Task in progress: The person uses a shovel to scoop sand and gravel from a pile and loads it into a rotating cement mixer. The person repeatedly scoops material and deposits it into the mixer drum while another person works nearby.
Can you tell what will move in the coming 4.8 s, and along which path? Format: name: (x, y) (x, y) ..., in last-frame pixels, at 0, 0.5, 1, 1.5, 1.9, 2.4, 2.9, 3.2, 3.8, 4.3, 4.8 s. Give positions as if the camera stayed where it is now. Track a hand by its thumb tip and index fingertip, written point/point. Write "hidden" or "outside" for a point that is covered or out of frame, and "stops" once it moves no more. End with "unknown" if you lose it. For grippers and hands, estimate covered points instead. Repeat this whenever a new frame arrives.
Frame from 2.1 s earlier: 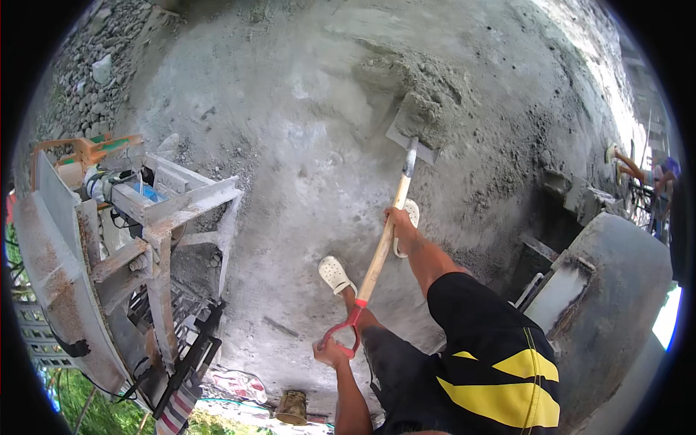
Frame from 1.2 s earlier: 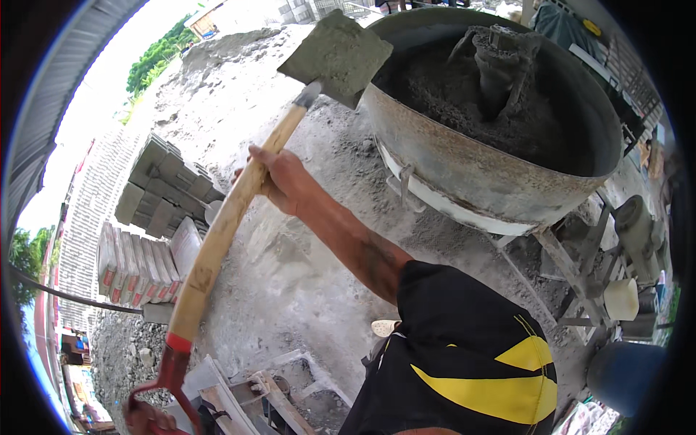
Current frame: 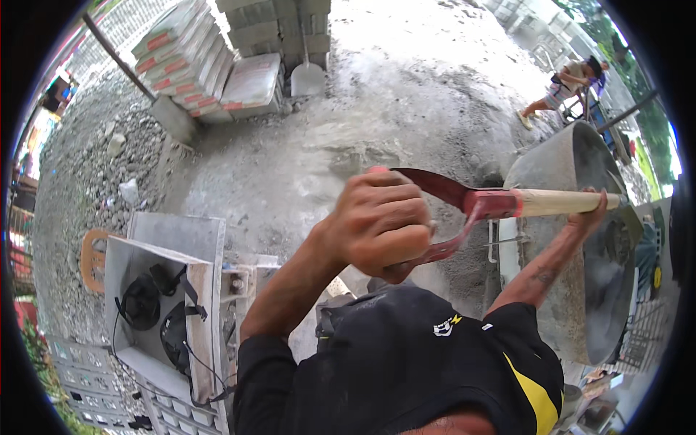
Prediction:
shovel with wooden shaft and red D-grip: (555, 202) (451, 118) (325, 120) (263, 142) (289, 162) (350, 118) (539, 46) (568, 124) (475, 110) (346, 295) (355, 215)
left hand: (416, 241)/(404, 235) (320, 130)/(315, 123) (236, 137)/(233, 135) (192, 117)/(193, 115) (215, 148)/(215, 146) (241, 114)/(239, 112) outside (521, 92)/(529, 81) (363, 151)/(355, 151) (329, 384)/(325, 390) (339, 266)/(336, 272)
right hand: (602, 193)/(593, 190) (533, 128)/(526, 134) (348, 122)/(347, 124) (276, 150)/(274, 154) (302, 163)/(303, 170) (343, 111)/(348, 127) (558, 63)/(553, 65) (587, 137)/(579, 140) (503, 91)/(506, 98) (341, 285)/(347, 282) (352, 202)/(354, 205)

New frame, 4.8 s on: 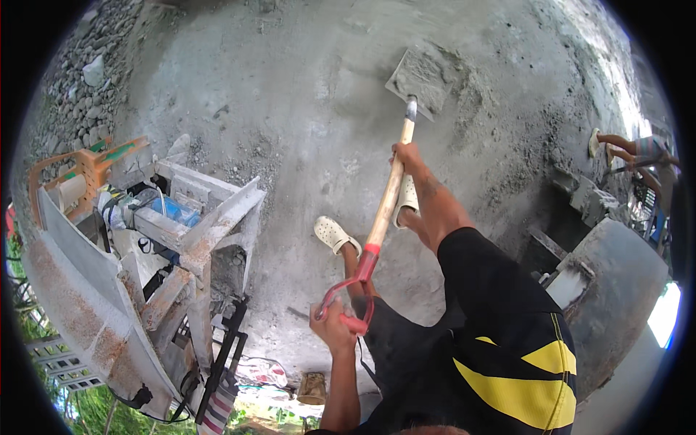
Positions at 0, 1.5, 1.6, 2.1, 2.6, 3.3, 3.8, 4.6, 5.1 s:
shovel with wooden shaft and red D-grip: (393, 190) hidden hidden hidden (650, 218) (409, 258) (442, 219) hidden hidden

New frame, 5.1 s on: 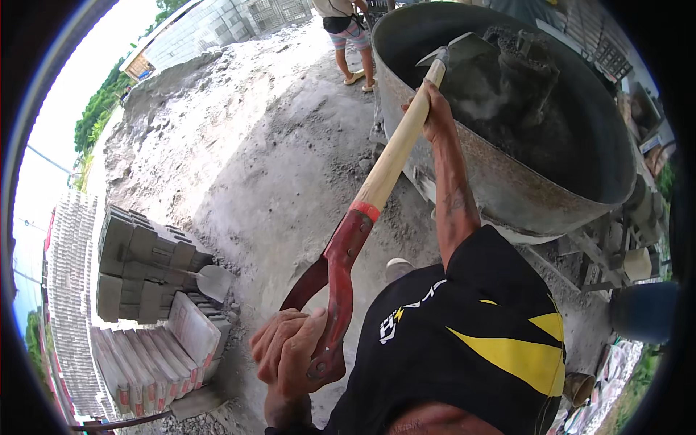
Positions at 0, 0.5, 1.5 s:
shovel with wooden shaft and red D-grip: (405, 136) (378, 230) (396, 363)
left hand: (323, 321)/(320, 308) (336, 373)/(327, 372) outside
right hand: (426, 76)/(415, 85) (386, 140)/(395, 146) (398, 360)/(404, 350)

